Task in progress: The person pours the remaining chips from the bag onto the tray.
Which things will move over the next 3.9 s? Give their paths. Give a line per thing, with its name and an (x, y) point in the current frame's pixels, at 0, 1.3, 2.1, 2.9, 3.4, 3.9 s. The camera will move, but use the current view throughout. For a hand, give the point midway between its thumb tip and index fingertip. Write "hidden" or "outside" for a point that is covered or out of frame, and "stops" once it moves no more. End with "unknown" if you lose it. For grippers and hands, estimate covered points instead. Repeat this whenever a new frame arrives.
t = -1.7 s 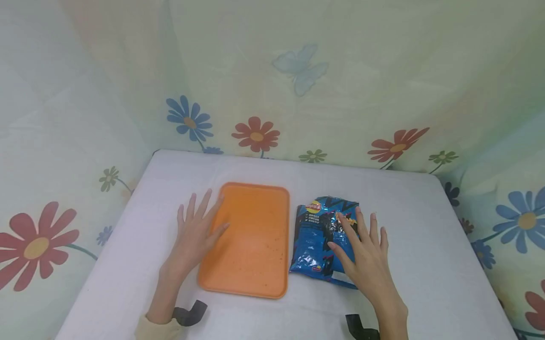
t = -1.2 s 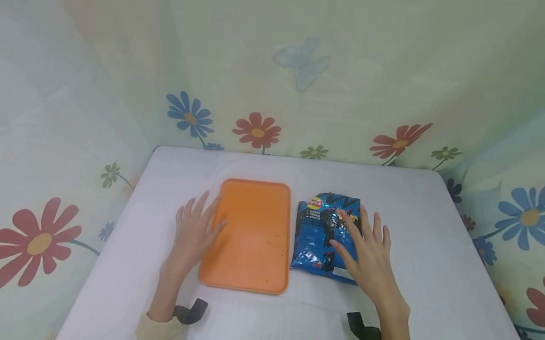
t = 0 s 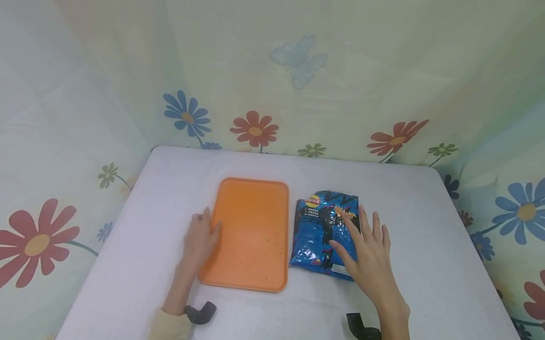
right hand: (347, 228) (357, 230) (352, 238) (346, 249) (348, 249) (353, 244)

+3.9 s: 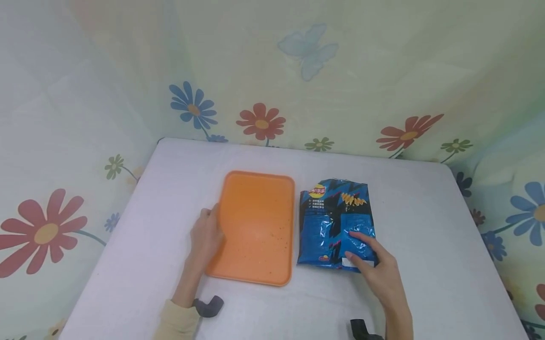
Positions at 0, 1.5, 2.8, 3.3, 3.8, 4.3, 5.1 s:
blue chip bag: (336, 225) (291, 216) (290, 217) (291, 215) (291, 218) stops
right hand: (360, 242) (319, 233) stops

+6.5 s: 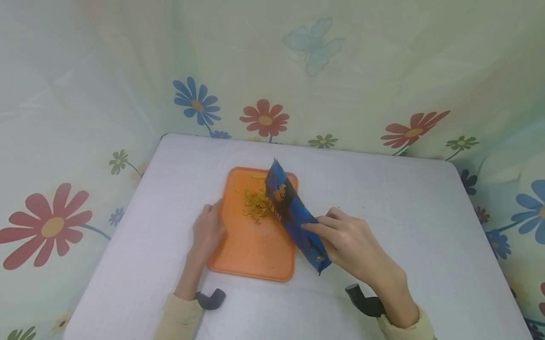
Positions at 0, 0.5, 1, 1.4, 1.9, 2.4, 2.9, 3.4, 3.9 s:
blue chip bag: (295, 217) (295, 216) (295, 215) (294, 210) (294, 213) (304, 211) (325, 213) (349, 218) (391, 217)
right hand: (323, 229) (325, 230) (324, 230) (326, 232) (325, 233) (333, 230) (355, 230) (377, 232) (410, 232)

